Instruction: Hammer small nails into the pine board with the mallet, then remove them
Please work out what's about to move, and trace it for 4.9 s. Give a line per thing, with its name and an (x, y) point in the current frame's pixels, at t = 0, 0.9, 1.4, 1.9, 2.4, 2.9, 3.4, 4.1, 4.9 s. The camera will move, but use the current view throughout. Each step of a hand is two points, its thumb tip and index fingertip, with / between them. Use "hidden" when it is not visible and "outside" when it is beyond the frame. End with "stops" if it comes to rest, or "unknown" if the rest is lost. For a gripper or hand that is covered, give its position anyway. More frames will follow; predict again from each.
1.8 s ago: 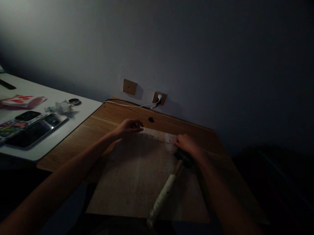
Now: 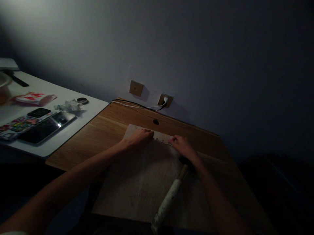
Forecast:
pine board: (156, 170) (156, 170) (156, 170) (156, 170) (156, 170) (153, 171) (129, 156) (117, 149) (156, 174)
left hand: (151, 138)/(151, 140) (154, 141)/(158, 141) unknown
right hand: (169, 139)/(172, 144) (163, 141)/(162, 143) (170, 135)/(169, 140) (163, 136)/(155, 133) (187, 161)/(183, 156) (196, 193)/(194, 183) (162, 181)/(162, 171) (147, 175)/(147, 164) (191, 188)/(193, 195)

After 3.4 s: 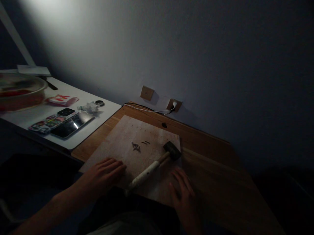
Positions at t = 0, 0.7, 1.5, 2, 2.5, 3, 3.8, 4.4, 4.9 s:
black-headed mallet: (157, 164) (157, 164) (157, 164) (192, 186) (210, 190) (209, 186) (210, 186) (209, 186) hidden
pine board: (140, 155) (129, 147) (165, 174) stops
small nail: hidden hidden hidden hidden hidden (178, 152) (190, 147) stops
left hand: (120, 174)/(127, 170) (95, 143)/(96, 142) (149, 168)/(152, 164) (166, 164)/(167, 163) (164, 167)/(166, 167) (169, 158)/(173, 159) (185, 149)/(190, 149) stops
right hand: (171, 181)/(170, 172) (157, 174)/(156, 164) (200, 191)/(201, 199) (189, 182)/(190, 191) (208, 191)/(207, 205) (205, 183)/(205, 180) (202, 179)/(202, 177) (202, 179)/(201, 178) unknown

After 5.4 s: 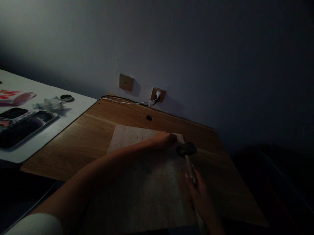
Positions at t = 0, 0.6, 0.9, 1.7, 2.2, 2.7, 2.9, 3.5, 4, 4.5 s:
black-headed mallet: hidden (194, 177) (194, 177) (193, 169) (190, 168) (195, 176) (194, 178) stops
left hand: (171, 143)/(175, 144) (171, 142)/(176, 138) (171, 142)/(176, 139) (171, 142)/(176, 139) (171, 143)/(176, 137) (168, 144)/(172, 141) (155, 158)/(158, 157) (163, 138)/(168, 139) stops

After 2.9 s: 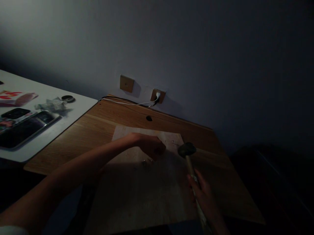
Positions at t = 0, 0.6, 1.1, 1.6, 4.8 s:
black-headed mallet: (194, 178) (194, 178) (195, 179) (195, 178) (184, 170)
small nail: hidden (169, 136) (167, 137) (167, 139) (161, 136)
left hand: (155, 158)/(158, 156) (163, 138)/(168, 140) (163, 138)/(167, 139) (164, 140)/(167, 141) (157, 140)/(163, 137)
right hand: (187, 173)/(188, 169) (187, 172)/(187, 170) (188, 173)/(188, 170) (187, 172)/(187, 169) (176, 163)/(176, 159)

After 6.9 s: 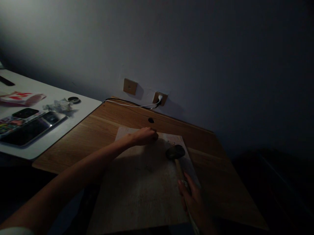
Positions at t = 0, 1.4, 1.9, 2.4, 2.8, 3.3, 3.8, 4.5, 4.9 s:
black-headed mallet: (183, 180) (172, 165) (178, 176) (179, 178) (178, 178) (175, 174) (166, 163) (173, 172) (178, 179)
left hand: (153, 139)/(153, 143) (155, 142)/(160, 136) (152, 145)/(156, 141) (147, 168)/(149, 169) (147, 139)/(152, 140) (147, 140)/(151, 140) (148, 140)/(153, 135) (145, 142)/(150, 138) (134, 169)/(136, 170)
right hand: (179, 179)/(180, 172) (165, 160)/(164, 156) (172, 175)/(172, 166) (173, 177)/(173, 169) (174, 177)/(174, 170) (169, 171)/(168, 165) (159, 159)/(159, 154) (166, 170)/(166, 162) (172, 179)/(172, 170)

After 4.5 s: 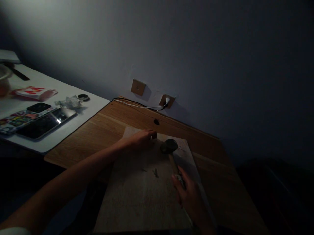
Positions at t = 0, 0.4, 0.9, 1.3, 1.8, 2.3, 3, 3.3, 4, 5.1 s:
black-headed mallet: (178, 175) (182, 182) (182, 182) (182, 183) (176, 174) (169, 165) (168, 167) (180, 180) (181, 183) (180, 183)
small nail: hidden (146, 161) (150, 137) (151, 138) (152, 138) (151, 136) (151, 136) hidden hidden (151, 139)
small nail: hidden hidden hidden hidden hidden hidden hidden hidden (149, 141) (145, 137)
left hand: (151, 143)/(155, 139) (139, 169)/(142, 170) (145, 139)/(147, 142) (148, 140)/(150, 143) (148, 141)/(153, 141) (148, 141)/(153, 139) (147, 140)/(154, 136) (153, 154)/(155, 156) (152, 146)/(153, 148) (143, 139)/(147, 140)
right hand: (172, 173)/(171, 165) (177, 182)/(176, 173) (178, 181)/(177, 173) (178, 182)/(176, 173) (171, 172)/(169, 164) (162, 161)/(161, 155) (162, 164)/(161, 157) (175, 179)/(174, 171) stops

